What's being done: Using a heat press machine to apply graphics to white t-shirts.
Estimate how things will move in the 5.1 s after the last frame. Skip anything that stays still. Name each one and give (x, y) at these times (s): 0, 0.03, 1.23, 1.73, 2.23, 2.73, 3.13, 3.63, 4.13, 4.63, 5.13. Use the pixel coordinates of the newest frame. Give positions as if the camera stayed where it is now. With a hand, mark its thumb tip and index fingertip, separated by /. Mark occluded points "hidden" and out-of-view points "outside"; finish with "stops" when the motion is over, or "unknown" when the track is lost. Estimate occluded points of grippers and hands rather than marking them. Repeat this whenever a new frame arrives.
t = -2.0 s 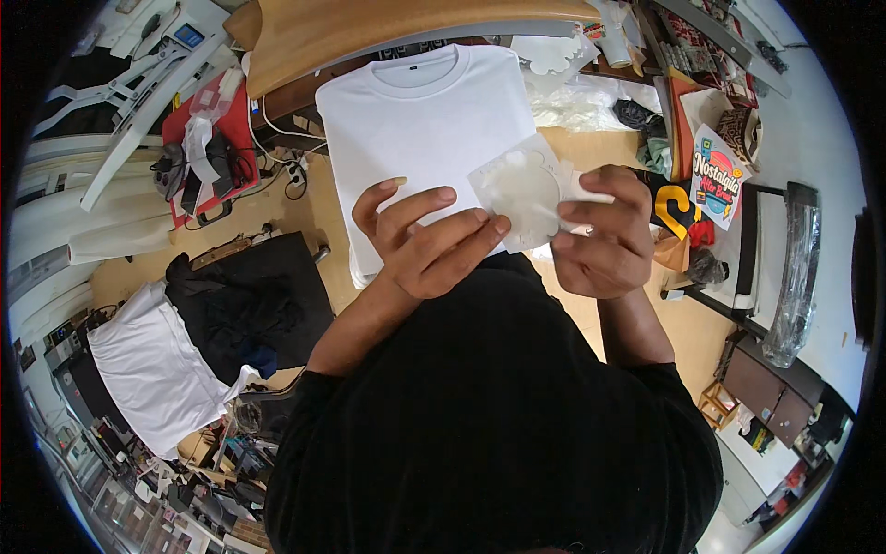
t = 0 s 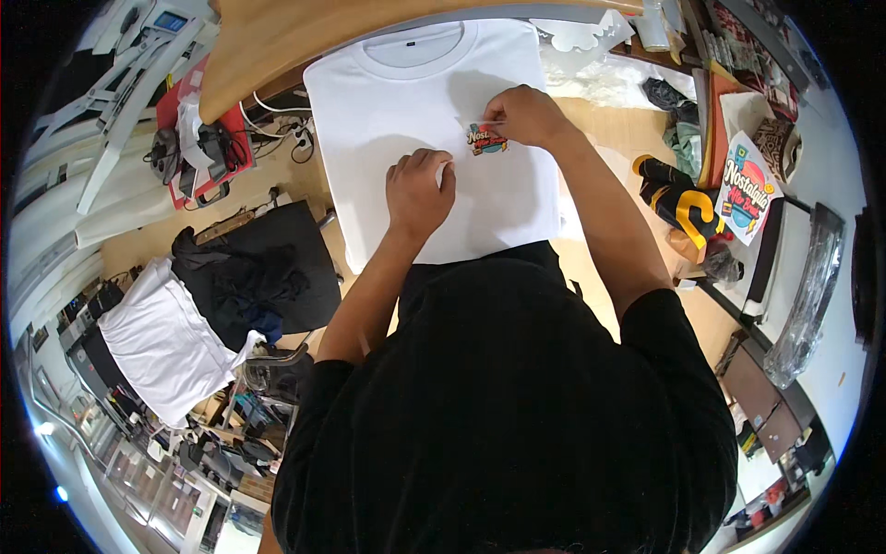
steel ruler: hidden hidden hidden hidden (499, 105) (483, 99) (481, 107) (481, 111) stops
left hand: (447, 167)/(447, 160) (452, 167)/(451, 159) (415, 344)/(413, 342) (386, 300)/(384, 295) (424, 61)/(427, 47) (481, 20)/outside (478, 25)/(469, 14) (474, 27)/(470, 21) (475, 29)/(476, 17) (489, 96)/(488, 50) (480, 106)/(482, 60)
right hand: (490, 131)/(492, 121) (489, 129)/(491, 119) (508, 1)/outside outside (520, 177)/(515, 181) (486, 172)/(488, 173) (480, 195)/(495, 170) (494, 197)/(500, 167) (505, 150)/(506, 130) stops

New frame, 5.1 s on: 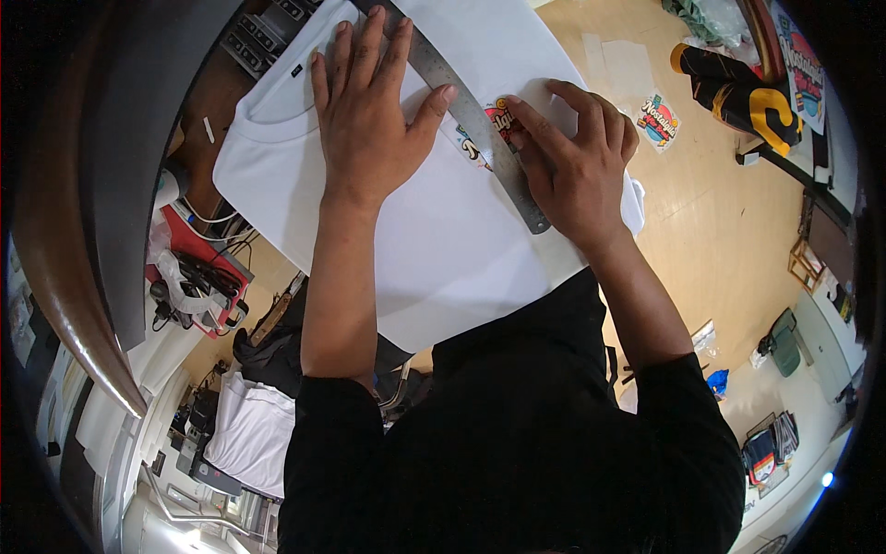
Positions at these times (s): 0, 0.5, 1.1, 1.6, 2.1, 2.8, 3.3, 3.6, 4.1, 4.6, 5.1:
steel ruler: (469, 108) (471, 111) (467, 104) (463, 99) (452, 70) (379, 101) (373, 112) (389, 109) (540, 96) (521, 120) (531, 120)
right hand: (524, 140)/(511, 109) (529, 142)/(512, 109) (532, 141)/(520, 112) (528, 193)/(548, 186) (524, 169)/(548, 166) (467, 189)/(450, 137) (457, 203)/(435, 149) (493, 187)/(469, 143) (643, 64)/(622, 57) (618, 60)/(596, 48) (528, 149)/(491, 100)

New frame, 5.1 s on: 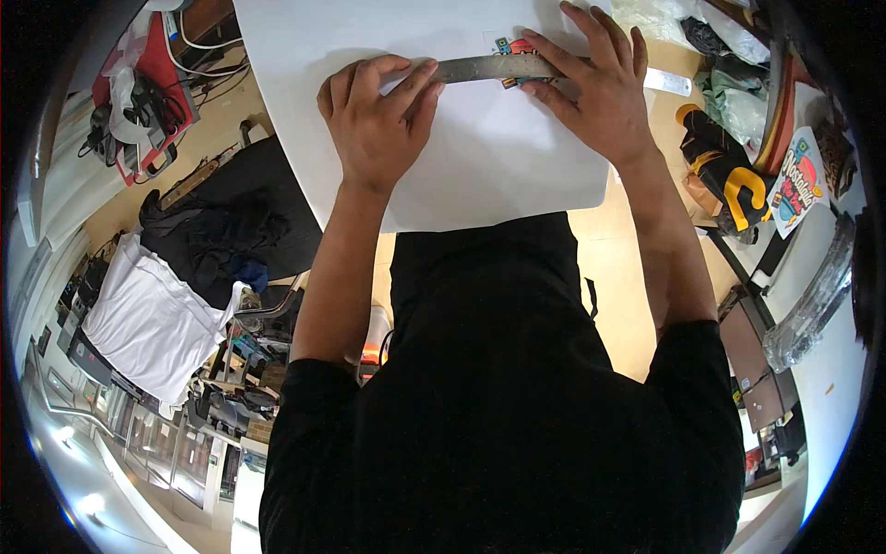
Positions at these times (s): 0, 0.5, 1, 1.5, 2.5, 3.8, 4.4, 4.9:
left hand: (434, 87)/(432, 66) (433, 87)/(431, 67) (433, 88)/(429, 67) (432, 88)/(429, 68) (431, 88)/(430, 68) (432, 87)/(429, 65) (495, 88)/(499, 68) (496, 86)/(496, 67)
right hand: (539, 88)/(534, 34) (539, 93)/(536, 39) (542, 95)/(538, 38) (636, 90)/(616, 39) (539, 96)/(538, 37) (646, 94)/(623, 59) outside (569, 74)/(571, 55)

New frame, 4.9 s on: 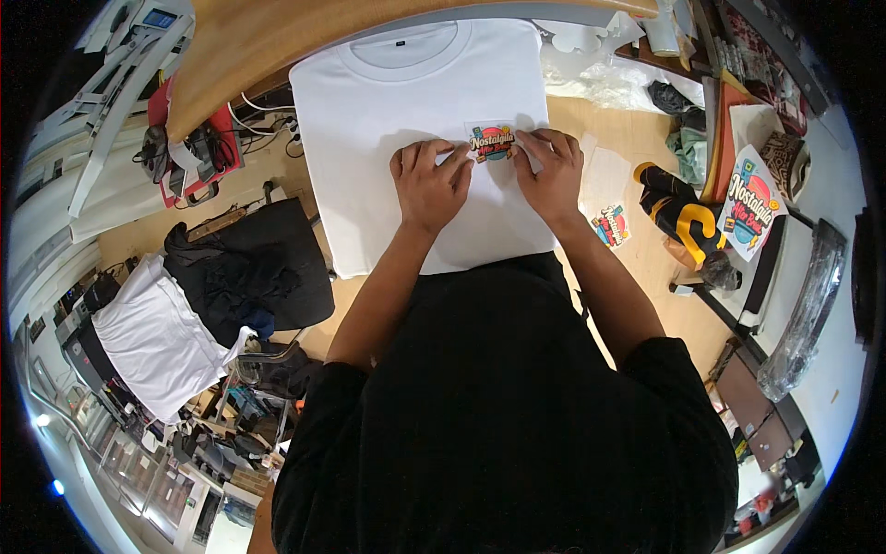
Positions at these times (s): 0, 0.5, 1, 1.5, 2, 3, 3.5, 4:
brown protective sheet: (318, 25) (318, 25) (318, 25) (318, 25) (318, 25) outside (752, 57) (671, 446)
left hand: (466, 163)/(466, 149) (465, 164)/(466, 147) (470, 161)/(466, 140) (467, 160)/(460, 135) (465, 158)/(459, 131) (366, 216)/(356, 200) (354, 233)/(342, 216) (618, 430)/(653, 444)
right hand: (519, 149)/(519, 135) (517, 148)/(517, 131) (516, 151)/(514, 133) (519, 150)/(516, 133) (514, 153)/(513, 136) outside unknown

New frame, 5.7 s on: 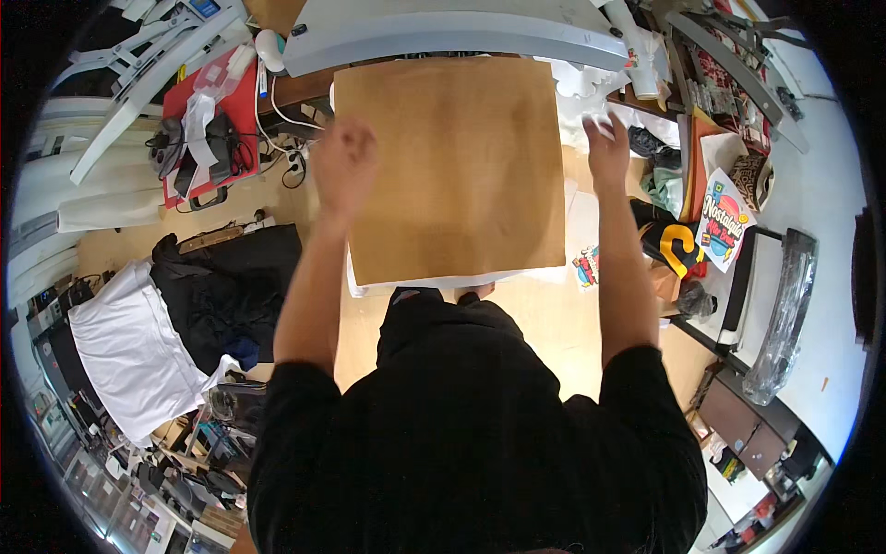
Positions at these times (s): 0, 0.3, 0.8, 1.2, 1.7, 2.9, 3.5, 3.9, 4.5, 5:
brown protective sheet: (454, 166) (454, 166) (445, 127) (416, 114) hidden hidden hidden hidden hidden hidden
gray heat press with red controller: (457, 25) (457, 25) outside (390, 3) (419, 13) (427, 17) stops
white crew-neck t-shirt: (454, 281) (454, 281) (451, 230) (454, 134) stops
left hand: (364, 136)/(355, 125) (467, 294)/(471, 286) (474, 233)/(477, 230) (474, 182)/(480, 187) outside (476, 5)/(474, 6) (471, 6)/(468, 5) (465, 4)/(462, 4) stops
right hand: (574, 111)/(597, 105) (647, 194)/(660, 185) unknown

